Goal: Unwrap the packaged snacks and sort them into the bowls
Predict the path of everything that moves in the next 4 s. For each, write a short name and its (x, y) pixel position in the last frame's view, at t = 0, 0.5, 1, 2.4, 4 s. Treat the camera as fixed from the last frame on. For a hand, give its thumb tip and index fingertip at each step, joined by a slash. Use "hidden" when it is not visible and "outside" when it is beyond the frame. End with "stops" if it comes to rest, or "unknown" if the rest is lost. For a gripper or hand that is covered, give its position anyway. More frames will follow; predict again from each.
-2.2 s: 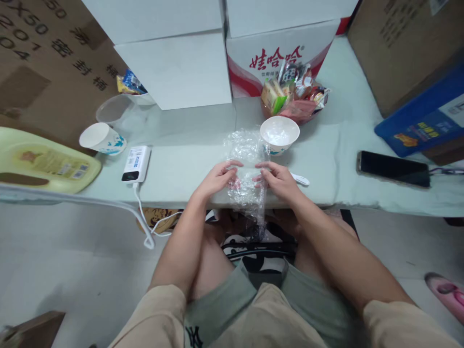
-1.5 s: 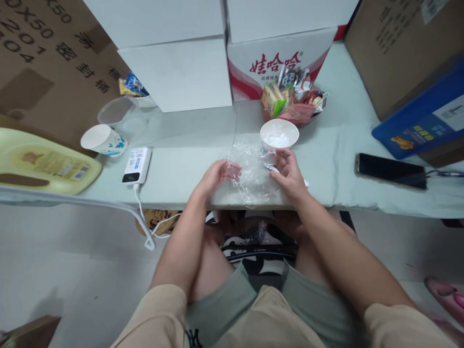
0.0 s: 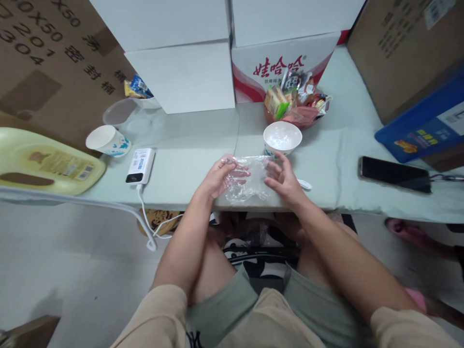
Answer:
clear plastic wrap: (248, 179) (251, 168) (255, 168) (269, 163) (267, 139)
left hand: (239, 165)/(235, 164) (246, 168)/(243, 165) (244, 167)/(242, 163) (259, 171)/(253, 154) (246, 161)/(245, 164)
right hand: (263, 179)/(271, 155) (261, 173)/(266, 173) (268, 167)/(272, 163) (273, 176)/(279, 175) (262, 137)/(269, 141)

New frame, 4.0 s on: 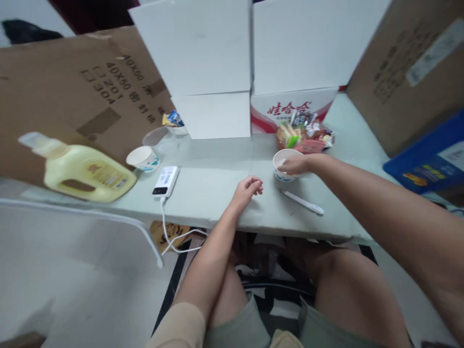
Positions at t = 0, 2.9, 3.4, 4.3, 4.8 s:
white squarish snack bowl: (177, 127) (174, 120) (158, 99) (225, 146) (224, 148)
left hand: (263, 181)/(261, 184) (179, 126)/(179, 125) (162, 105)/(158, 108) (221, 157)/(218, 156) unknown

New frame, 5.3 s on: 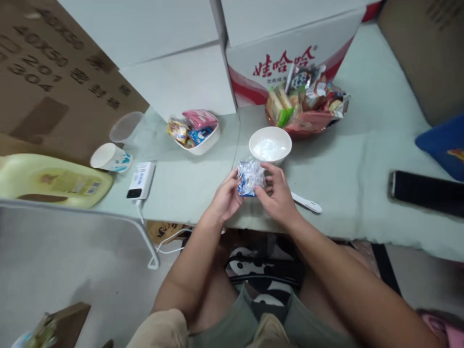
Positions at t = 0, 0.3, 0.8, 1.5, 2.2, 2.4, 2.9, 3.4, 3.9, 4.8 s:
clear plastic wrap: (251, 177) (268, 178) (263, 185) (261, 204) (246, 175) (242, 173) (249, 174) (241, 178) (245, 187) (250, 195)
white utility knife: (303, 201) (303, 201) (303, 201) (303, 201) (286, 193) (292, 187) (264, 195) (288, 189) (307, 189) (307, 189)
blue snack packet: (249, 180) (267, 180) (259, 182) (261, 201) (245, 174) (241, 173) (248, 175) (240, 178) (245, 187) (253, 196)
left hand: (243, 181)/(247, 168) (264, 188)/(261, 167) (258, 188)/(257, 163) (261, 203)/(263, 181) (246, 179)/(233, 159) (244, 185)/(230, 159) (253, 193)/(245, 166) (240, 184)/(229, 167) (244, 188)/(241, 179) (256, 198)/(246, 193)
right hand: (256, 188)/(259, 168) (273, 186)/(282, 161) (283, 189)/(278, 190) (269, 201)/(268, 181) (289, 191)/(288, 182) (293, 192)/(291, 191) (259, 195)/(256, 194) (283, 193)/(282, 191) (279, 194)/(272, 185) (250, 241)/(246, 245)

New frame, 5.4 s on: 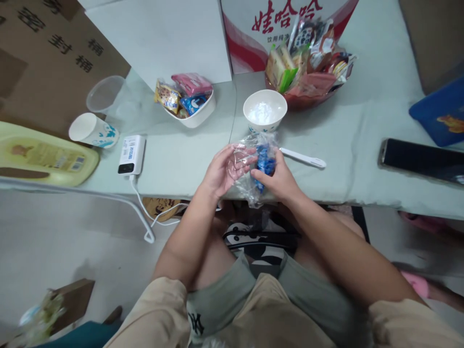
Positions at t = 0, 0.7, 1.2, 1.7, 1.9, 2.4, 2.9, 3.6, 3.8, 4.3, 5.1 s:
clear plastic wrap: (250, 166) (220, 139) (213, 153) (223, 143) (231, 139) (234, 133) (235, 136) (239, 136) (238, 136) (235, 133) (213, 167)
blue snack packet: (261, 174) (255, 160) (244, 167) (273, 151) (308, 86) (289, 23) (289, 38) stops
blue snack packet: (266, 160) (281, 144) (265, 157) (303, 131) (356, 24) outside outside (345, 4) (334, 31) (342, 42) (342, 42)
left hand: (235, 145)/(242, 148) (184, 136)/(192, 129) (179, 109)/(193, 116) (189, 109)/(189, 112) (207, 119)/(208, 118) (212, 118)/(213, 119) (209, 117)/(210, 117) (212, 116)/(215, 113) (211, 115)/(212, 114) (208, 117)/(211, 115) (183, 150)/(184, 149)
right hand: (249, 171)/(261, 148) (277, 152)/(271, 151) (265, 165)/(257, 159) (293, 142)/(291, 139) (321, 68)/(329, 48) (291, 19)/(292, 4) outside (341, 31)/(347, 10) (332, 45)/(330, 38) outside/(354, 1) (246, 194)/(235, 186)

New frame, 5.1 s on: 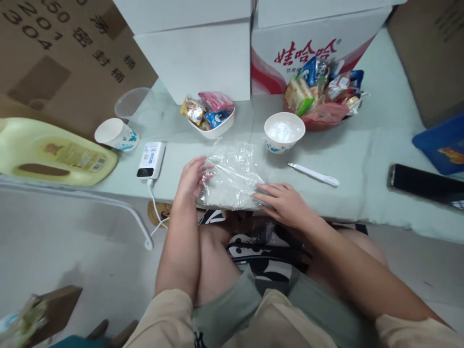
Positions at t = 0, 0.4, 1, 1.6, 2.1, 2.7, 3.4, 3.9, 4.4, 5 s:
clear plastic wrap: (232, 177) (241, 170) (255, 178) (253, 177) (265, 181) (259, 172) (249, 167) (244, 169) (254, 178) (249, 185)
left hand: (206, 159)/(206, 158) (247, 206)/(249, 187) (233, 210)/(237, 182) (229, 184)/(226, 182) (236, 180)/(233, 182) (221, 163)/(213, 152) (210, 154)/(201, 150) (206, 152)/(197, 148) (215, 157)/(205, 152) (223, 169)/(217, 156)
right hand: (263, 205)/(252, 196) (272, 188)/(266, 189) (291, 174)/(296, 178) (285, 193)/(294, 190) (302, 167)/(311, 168) (298, 170)/(310, 155) (293, 182)/(287, 165) (281, 172)/(288, 156) (299, 183)/(297, 170) (286, 198)/(280, 189)

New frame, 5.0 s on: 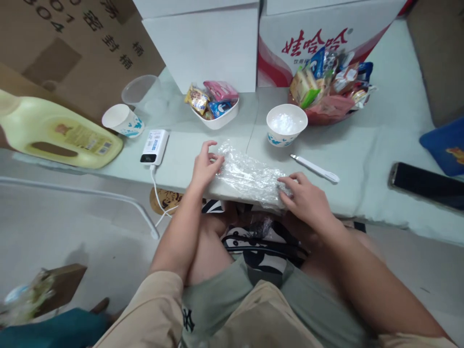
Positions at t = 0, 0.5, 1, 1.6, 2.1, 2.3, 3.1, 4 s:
clear plastic wrap: (248, 176) (257, 181) (270, 176) (263, 178) (258, 176) (265, 173) (269, 161) (269, 166)
left hand: (223, 159)/(218, 146) (226, 161)/(229, 149) (233, 148)/(241, 139) (253, 161)/(252, 156) (254, 163)/(249, 147) (255, 165)/(248, 140) (260, 160)/(257, 151) (260, 167)/(256, 146)
right hand: (283, 191)/(278, 182) (285, 187)/(287, 169) (269, 165)/(271, 167) (279, 163)/(272, 160) (284, 178)/(275, 176) (278, 171)/(282, 148) (279, 166)/(282, 163) (281, 167)/(283, 165)

